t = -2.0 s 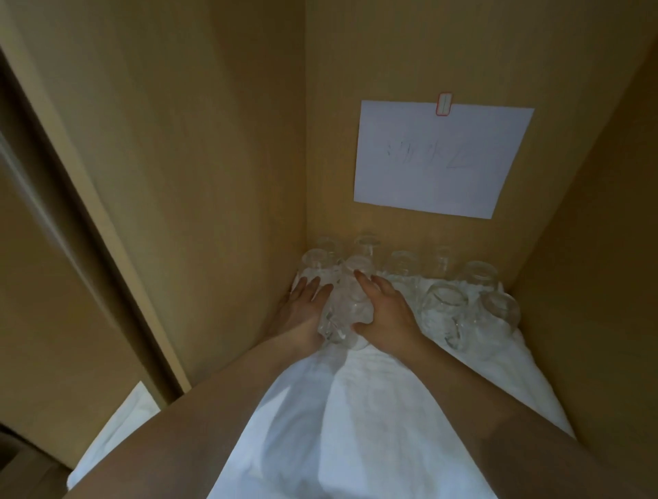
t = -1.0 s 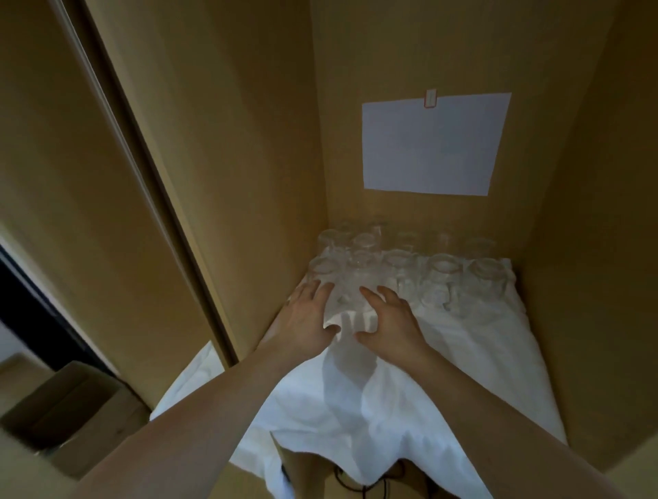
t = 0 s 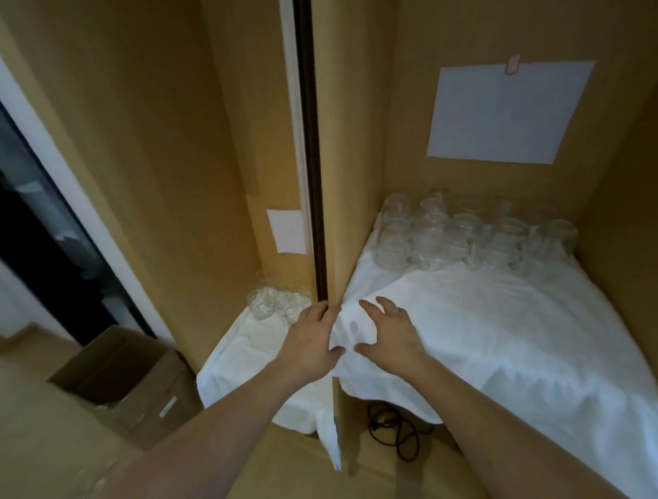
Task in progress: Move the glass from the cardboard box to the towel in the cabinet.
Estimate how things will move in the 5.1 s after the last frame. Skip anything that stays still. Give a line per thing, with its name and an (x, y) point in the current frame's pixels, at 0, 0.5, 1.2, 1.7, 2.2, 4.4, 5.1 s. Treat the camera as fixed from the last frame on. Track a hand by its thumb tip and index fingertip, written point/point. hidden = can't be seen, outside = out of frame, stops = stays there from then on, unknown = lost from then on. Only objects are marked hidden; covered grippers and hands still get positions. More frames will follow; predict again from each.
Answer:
dimpled glass mug: hidden (288, 306) (288, 306) (288, 306) (288, 306) (273, 300) (235, 235)
rounded clear tumbler: hidden (306, 314) (306, 314) (306, 314) (306, 314) (304, 318) (280, 245)
left hand: (343, 344)/(337, 303) (223, 372)/(215, 331) (199, 328)/(190, 302) (236, 306)/(229, 285) (248, 298)/(245, 281) (270, 305)/(270, 312) (228, 236)/(230, 237)
right hand: (352, 343)/(363, 298) (237, 388)/(254, 338) (207, 341)/(221, 306) (244, 317)/(262, 298) (254, 307)/(275, 293) (284, 310)/(307, 309) (255, 240)/(278, 237)

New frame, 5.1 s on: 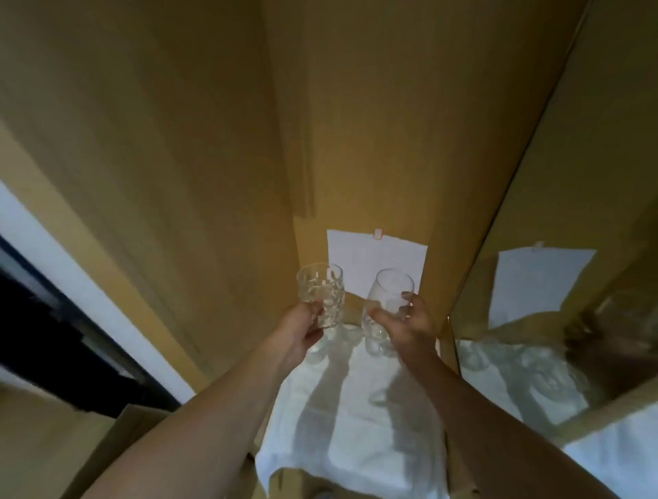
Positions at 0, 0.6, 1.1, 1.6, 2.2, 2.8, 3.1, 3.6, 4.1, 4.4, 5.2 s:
dimpled glass mug: (321, 294) (280, 296) (256, 372) (347, 480) outside outside outside outside outside outside outside
rounded clear tumbler: (387, 303) (388, 286) (396, 363) outside outside outside outside outside outside outside outside
left hand: (321, 305)/(325, 307) (264, 308)/(266, 323) (233, 380)/(222, 413) (325, 474)/outside outside outside outside outside outside outside outside
right hand: (368, 311)/(395, 298) (365, 295)/(399, 264) (353, 395)/(412, 334) outside outside outside outside outside outside outside outside

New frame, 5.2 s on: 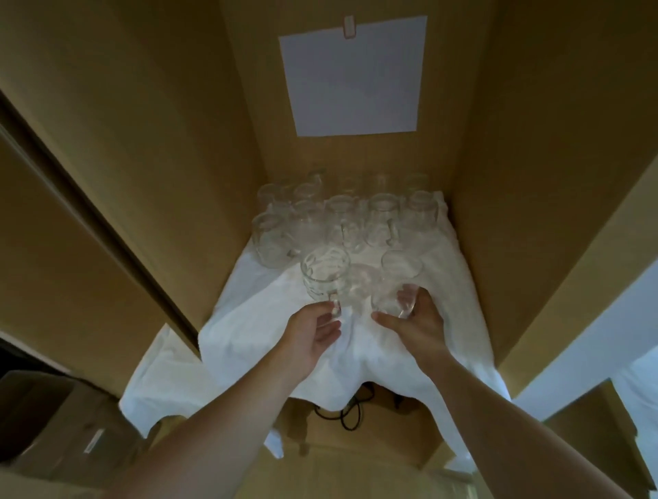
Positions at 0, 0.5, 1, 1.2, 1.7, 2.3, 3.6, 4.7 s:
dimpled glass mug: (326, 275) (325, 276) (333, 271) (326, 277) (328, 278) (332, 266) (341, 252) (341, 246)
rounded clear tumbler: (396, 285) (400, 287) (403, 286) (401, 285) (400, 287) (402, 280) (369, 241) (380, 239)
left hand: (334, 308)/(338, 308) (337, 314)/(315, 278) (345, 299)/(314, 272) (334, 301)/(312, 257) (351, 273)/(333, 236) (346, 255)/(327, 225) (354, 243)/(338, 215) (342, 260)/(324, 226)
right hand: (371, 315)/(401, 287) (374, 314)/(403, 287) (373, 315)/(399, 291) (369, 317)/(397, 291) (370, 317)/(397, 291) (373, 309)/(399, 287) (369, 246)/(365, 205) (376, 283)/(381, 236)

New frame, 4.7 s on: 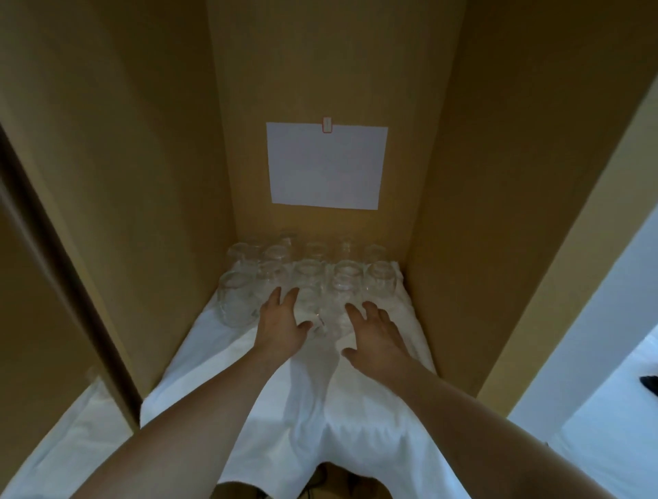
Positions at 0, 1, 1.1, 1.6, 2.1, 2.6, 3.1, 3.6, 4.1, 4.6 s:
left hand: (311, 322)/(295, 288) (197, 418)/(187, 373) (168, 429)/(160, 383) outside outside outside outside (13, 368)/(17, 344) (32, 369)/(41, 350) (75, 360)/(69, 345)
right hand: (343, 346)/(349, 301) (221, 422)/(236, 365) (195, 434)/(212, 375) outside/(49, 456) outside outside (8, 404)/(41, 368) (32, 380)/(71, 352) (47, 386)/(89, 362) (101, 369)/(134, 359)

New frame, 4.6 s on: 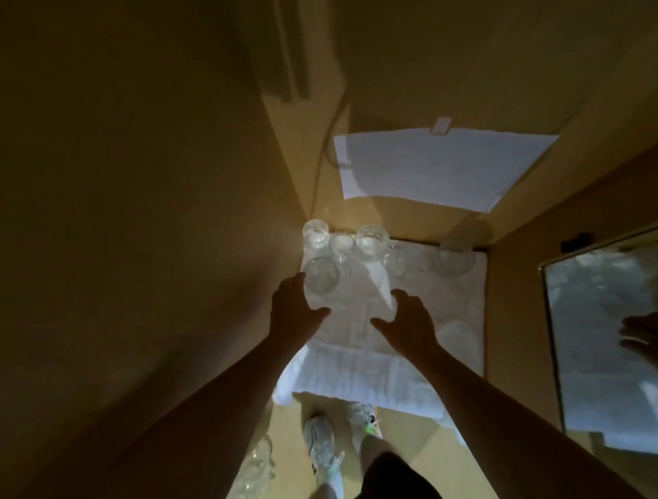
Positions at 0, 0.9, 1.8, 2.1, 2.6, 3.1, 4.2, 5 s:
dimpled glass mug: (322, 275) (321, 278) (343, 301) (355, 291) (364, 279) outside hidden hidden
tall clear tumbler: (397, 259) (397, 259) (421, 287) (438, 273) (538, 264) hidden hidden hidden
left hand: (332, 308)/(301, 275) (339, 295)/(312, 257) (355, 328)/(340, 279) (367, 334)/(344, 269) (414, 394)/(302, 219) unknown
right hand: (370, 319)/(394, 292) (392, 279)/(428, 264) (402, 295)/(434, 282) (415, 283)/(450, 270) (505, 296)/(589, 276) unknown

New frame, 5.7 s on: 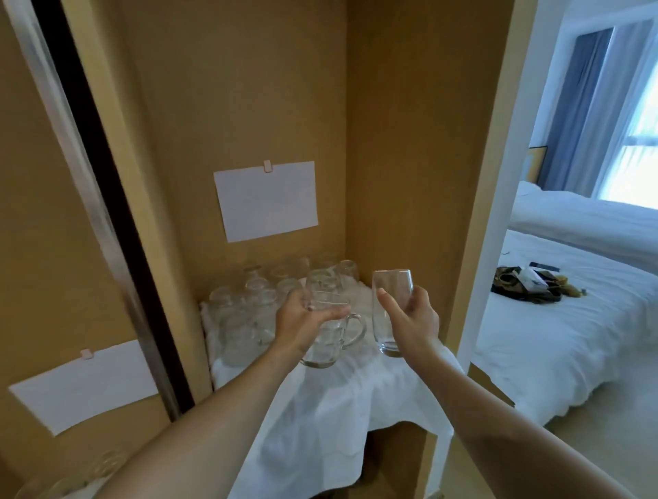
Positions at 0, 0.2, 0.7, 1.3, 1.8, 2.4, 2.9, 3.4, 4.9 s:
dimpled glass mug: (325, 331) (323, 328) (331, 333) (343, 338) (345, 339) (343, 334) (342, 335) (335, 340) (259, 363)
tall clear tumbler: (393, 312) (384, 315) (378, 322) (381, 320) (380, 302) (355, 292) stops
left hand: (352, 307)/(321, 297) (347, 309)/(314, 296) (353, 323)/(317, 308) (369, 338)/(321, 324) (369, 341)/(323, 324) (363, 339)/(328, 319) (361, 338)/(327, 318) (362, 335)/(318, 324) (252, 367)/(258, 333)
right hand: (382, 289)/(398, 301) (371, 295)/(389, 299) (363, 306)/(386, 302) (372, 344)/(387, 308) (377, 321)/(395, 289) (356, 305)/(353, 274) (351, 303)/(349, 267) (361, 344)/(352, 330) (316, 338)/(316, 332)

